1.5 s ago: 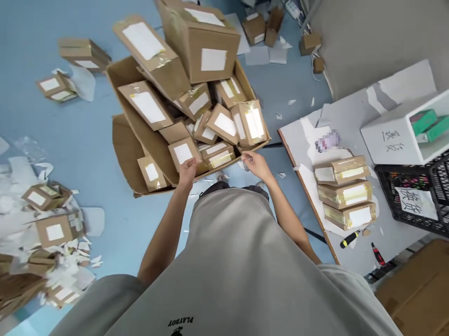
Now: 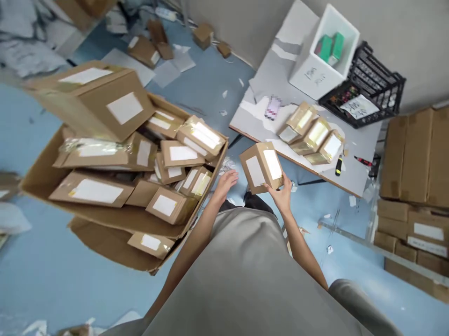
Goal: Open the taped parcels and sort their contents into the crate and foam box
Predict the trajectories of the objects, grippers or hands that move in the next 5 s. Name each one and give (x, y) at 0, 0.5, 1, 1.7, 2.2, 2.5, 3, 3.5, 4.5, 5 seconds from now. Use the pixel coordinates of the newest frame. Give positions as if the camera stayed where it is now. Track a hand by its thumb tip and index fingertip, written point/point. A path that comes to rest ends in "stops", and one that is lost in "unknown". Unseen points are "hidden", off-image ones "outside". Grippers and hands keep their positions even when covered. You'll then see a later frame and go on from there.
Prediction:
cardboard parcel wrapped in shiny tape: (297, 122) (297, 122) (300, 118) (312, 111) (322, 110) (313, 111) (313, 110) (309, 124) (307, 129) (302, 136)
cardboard parcel with yellow tape across its label: (312, 136) (312, 136) (311, 131) (323, 121) (332, 120) (332, 119) (332, 119) (333, 119) (336, 116) (337, 116)
cardboard parcel with white label and handwriting: (328, 148) (328, 148) (323, 142) (341, 127) (353, 122) stops
cardboard parcel with two white labels: (262, 167) (355, 176) (333, 156) (355, 136) (365, 129) stops
left hand: (237, 172)/(236, 171) (284, 153)/(280, 151) (290, 122)/(281, 118) (308, 124)/(296, 121) (320, 121)/(307, 109) (321, 123)/(307, 110) (317, 126)/(307, 109) (304, 140)/(301, 120) (301, 142)/(300, 124) (296, 147)/(288, 137)
right hand: (265, 184)/(281, 171) (346, 188)/(368, 191) (325, 163)/(333, 166) (349, 146)/(346, 147) (357, 141)/(357, 139) (356, 142)/(360, 141) (322, 136)/(320, 132) (325, 128)/(333, 130) (328, 126)/(333, 128) (316, 149)/(312, 143)

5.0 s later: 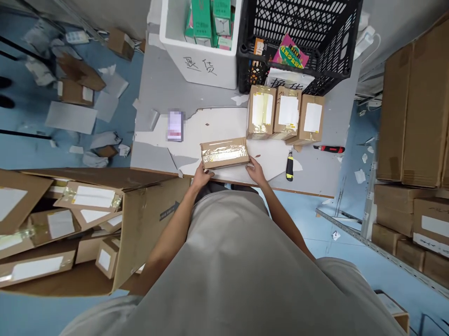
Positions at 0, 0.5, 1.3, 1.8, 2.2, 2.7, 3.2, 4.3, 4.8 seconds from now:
cardboard parcel wrapped in shiny tape: (224, 153) (232, 161) (231, 164) (232, 167) (233, 164) (233, 165) (232, 163) (233, 162) (214, 159)
left hand: (215, 172)/(209, 158) (208, 164)/(209, 160) (211, 162)/(209, 166) (213, 174)/(212, 169) (213, 169)/(213, 170) (216, 180)/(215, 178) (212, 162)/(210, 161) (217, 171)/(220, 168) (192, 167)/(196, 162)
right hand: (245, 165)/(244, 155) (256, 166)/(253, 163) (253, 164)/(253, 166) (254, 172)/(252, 173) (250, 170)/(249, 171) (250, 180)/(251, 177) (250, 162)/(251, 167) (253, 163)/(253, 167) (209, 175)/(210, 165)

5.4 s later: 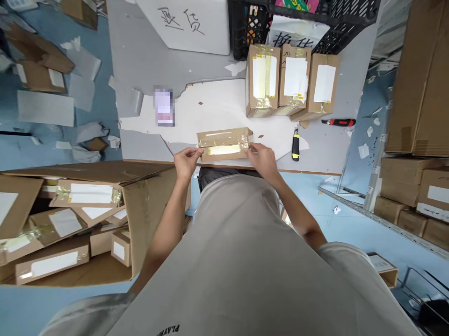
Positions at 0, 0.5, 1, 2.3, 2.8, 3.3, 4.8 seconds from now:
cardboard parcel wrapped in shiny tape: (224, 145) (233, 157) (234, 156) (230, 139) stops
cardboard parcel with yellow tape across its label: (262, 79) (262, 79) (262, 79) (262, 79) (248, 69) (237, 74) (237, 74)
cardboard parcel with white label and handwriting: (295, 79) (295, 79) (295, 79) (295, 79) (280, 68) (267, 74) (267, 74)
cardboard parcel with two white labels: (321, 86) (321, 86) (321, 86) (315, 90) (309, 76) (297, 82) (297, 82)
yellow and black utility knife: (295, 145) (295, 145) (295, 145) (295, 145) (295, 145) (295, 145) (223, 142)
left hand: (201, 150)/(200, 150) (213, 172)/(210, 169) (211, 166)/(210, 164) (253, 104)/(239, 88) (243, 100)/(239, 78) (223, 104)/(216, 94) (213, 146)/(214, 141)
right hand: (243, 149)/(243, 145) (253, 168)/(257, 170) (253, 164)/(258, 167) (319, 99)/(329, 98) (303, 93)/(306, 94) (290, 123)/(298, 122) (221, 146)/(225, 142)

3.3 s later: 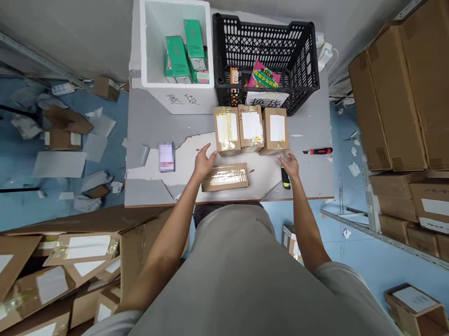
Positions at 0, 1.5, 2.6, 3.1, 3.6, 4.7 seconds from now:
cardboard parcel wrapped in shiny tape: (225, 177) (228, 178) (229, 179) (227, 178) (228, 178) (237, 177)
yellow and black utility knife: (285, 176) (219, 181) (266, 174) (230, 180) hidden (256, 175)
left hand: (218, 150)/(212, 142) (210, 186)/(212, 181) (210, 185)/(210, 179) (211, 183)/(209, 178) (212, 183)/(210, 177) (222, 191)/(220, 184)
right hand: (277, 157)/(284, 155) (217, 185)/(221, 180) (256, 175)/(256, 176) (225, 181)/(225, 180) unknown

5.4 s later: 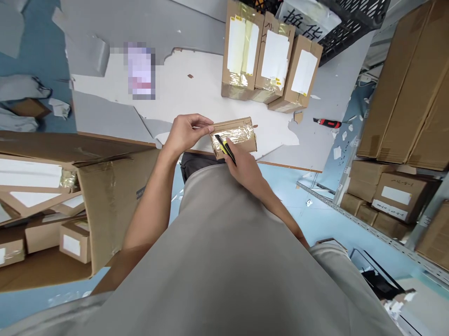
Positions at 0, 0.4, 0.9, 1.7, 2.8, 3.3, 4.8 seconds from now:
yellow and black utility knife: (225, 148) (220, 146) (217, 157) (219, 159) (257, 141) (256, 140) (260, 159)
left hand: (217, 129)/(212, 125) (216, 129)/(213, 125) (214, 128)/(215, 125) (214, 125)/(213, 125) (225, 128)/(217, 126) (224, 127)/(217, 127) (230, 126)/(222, 129)
right hand: (227, 155)/(226, 138) (222, 152)/(222, 136) (222, 170)/(221, 156) (222, 167)/(221, 153) (258, 152)/(260, 136) (253, 149)/(259, 131) (263, 167)/(264, 155)

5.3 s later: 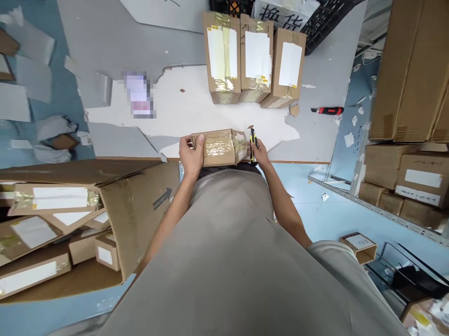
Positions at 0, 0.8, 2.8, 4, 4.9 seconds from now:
cardboard parcel wrapped in shiny tape: (221, 147) (232, 141) (234, 139) (237, 133) (240, 133)
yellow and black utility knife: (253, 145) (264, 138) (272, 138) (264, 127) (270, 132)
left hand: (200, 133)/(194, 140) (203, 134)/(203, 134) (211, 141)/(212, 135) (217, 140)/(213, 136) (222, 125)/(219, 119)
right hand: (252, 141)/(249, 139) (263, 142)/(260, 135) (251, 139)/(251, 140) (254, 131)/(257, 132) (259, 130)/(260, 134)

